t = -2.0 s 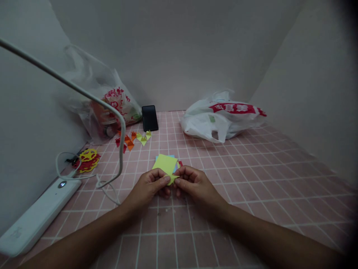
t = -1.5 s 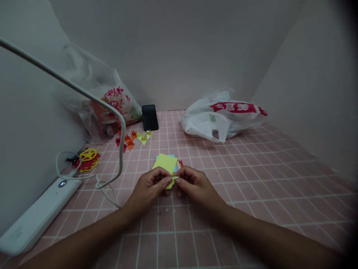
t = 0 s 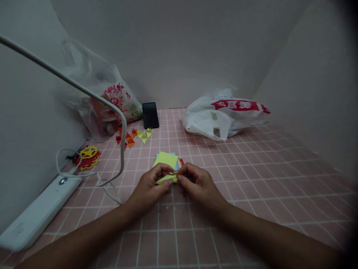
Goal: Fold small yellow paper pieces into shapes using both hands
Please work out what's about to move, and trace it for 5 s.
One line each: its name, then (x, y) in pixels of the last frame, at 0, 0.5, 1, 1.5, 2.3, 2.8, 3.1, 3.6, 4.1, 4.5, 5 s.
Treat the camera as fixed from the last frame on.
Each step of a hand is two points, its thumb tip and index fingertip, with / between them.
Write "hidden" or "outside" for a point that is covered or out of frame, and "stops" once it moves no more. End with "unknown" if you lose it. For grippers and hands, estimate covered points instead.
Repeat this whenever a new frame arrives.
left hand: (175, 181)/(174, 175) (174, 176)/(172, 175) (172, 182)/(173, 175) (175, 181)/(172, 176) (171, 178)/(169, 173) (173, 178)/(172, 172) (174, 177)/(172, 178) (173, 176)/(171, 183) (173, 176)/(172, 181) (173, 182)/(170, 172) (171, 178)/(170, 170)
right hand: (177, 177)/(179, 180) (177, 179)/(172, 181) (176, 181)/(168, 177) (178, 180)/(175, 183) (176, 177)/(176, 177) (174, 176)/(178, 178) (172, 180)/(176, 180) (172, 180)/(175, 183) (173, 177)/(176, 181) (176, 171)/(181, 179) (176, 171)/(180, 178)

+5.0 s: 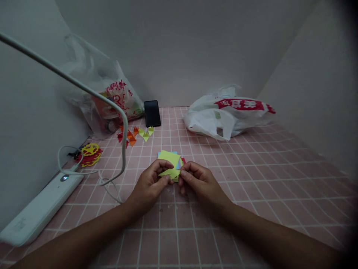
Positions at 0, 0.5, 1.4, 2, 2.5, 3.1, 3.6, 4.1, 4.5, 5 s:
right hand: (179, 170)/(182, 177) (175, 176)/(180, 177) (176, 176)/(180, 177) (175, 178)/(180, 178) (175, 178)/(180, 178) (176, 176)/(181, 177) (177, 176)/(182, 178) (176, 174)/(181, 180) (177, 173)/(181, 181) (179, 179)/(174, 183)

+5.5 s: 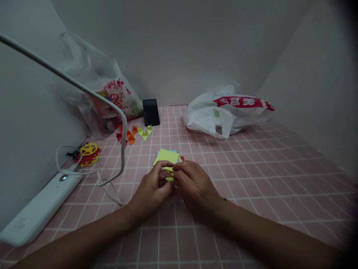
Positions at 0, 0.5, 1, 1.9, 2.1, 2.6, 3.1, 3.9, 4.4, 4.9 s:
left hand: (175, 182)/(175, 168) (173, 183)/(175, 167) (172, 183)/(175, 168) (171, 177)/(173, 168) (169, 174)/(170, 168) (172, 177)/(172, 174) (171, 178)/(174, 178) (177, 177)/(176, 181) (175, 178)/(175, 181) (174, 176)/(173, 180)
right hand: (175, 178)/(173, 183) (175, 179)/(173, 183) (175, 180)/(173, 184) (179, 176)/(177, 174) (174, 180)/(176, 173) (176, 179)/(178, 176) (177, 178)/(180, 182) (178, 178)/(182, 184) (176, 178)/(182, 185) (177, 176)/(178, 183)

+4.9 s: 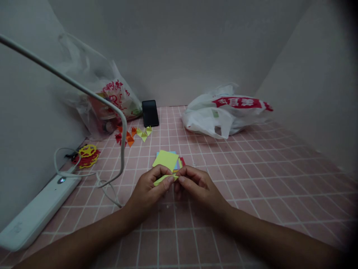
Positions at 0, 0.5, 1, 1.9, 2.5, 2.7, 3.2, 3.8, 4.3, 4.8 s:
left hand: (173, 177)/(172, 181) (175, 178)/(174, 183) (173, 177)/(170, 182) (175, 179)/(174, 180) (173, 178)/(173, 173) (172, 177)/(172, 176) (171, 181)/(172, 175) (174, 184)/(176, 176) (171, 177)/(171, 170) (172, 172)/(171, 179)

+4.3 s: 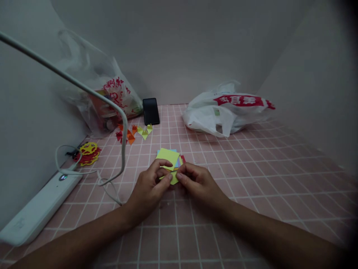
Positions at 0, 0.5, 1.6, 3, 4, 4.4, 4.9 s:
left hand: (172, 174)/(172, 168) (173, 170)/(172, 176) (177, 173)/(172, 176) (174, 176)/(171, 166) (175, 175)/(170, 181) (179, 176)/(174, 179) (172, 170)/(169, 179)
right hand: (176, 175)/(179, 181) (178, 168)/(182, 176) (176, 173)/(179, 174) (178, 170)/(182, 175) (178, 170)/(179, 181) stops

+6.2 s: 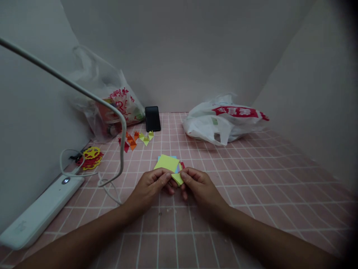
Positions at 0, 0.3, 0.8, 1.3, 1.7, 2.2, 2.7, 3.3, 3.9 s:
left hand: (172, 174)/(177, 181) (173, 174)/(176, 182) (171, 173)/(175, 180) (176, 182)/(171, 171) (173, 182)/(171, 171) (173, 182)/(172, 172) (174, 181)/(173, 171) (174, 182)/(173, 180) (173, 179)/(168, 175)
right hand: (179, 172)/(180, 183) (178, 171)/(180, 183) (178, 174)/(179, 175) (177, 177)/(182, 177) (175, 181)/(176, 177) (175, 181)/(177, 179) (176, 180)/(179, 179) (176, 182)/(178, 181) (176, 177)/(178, 180)

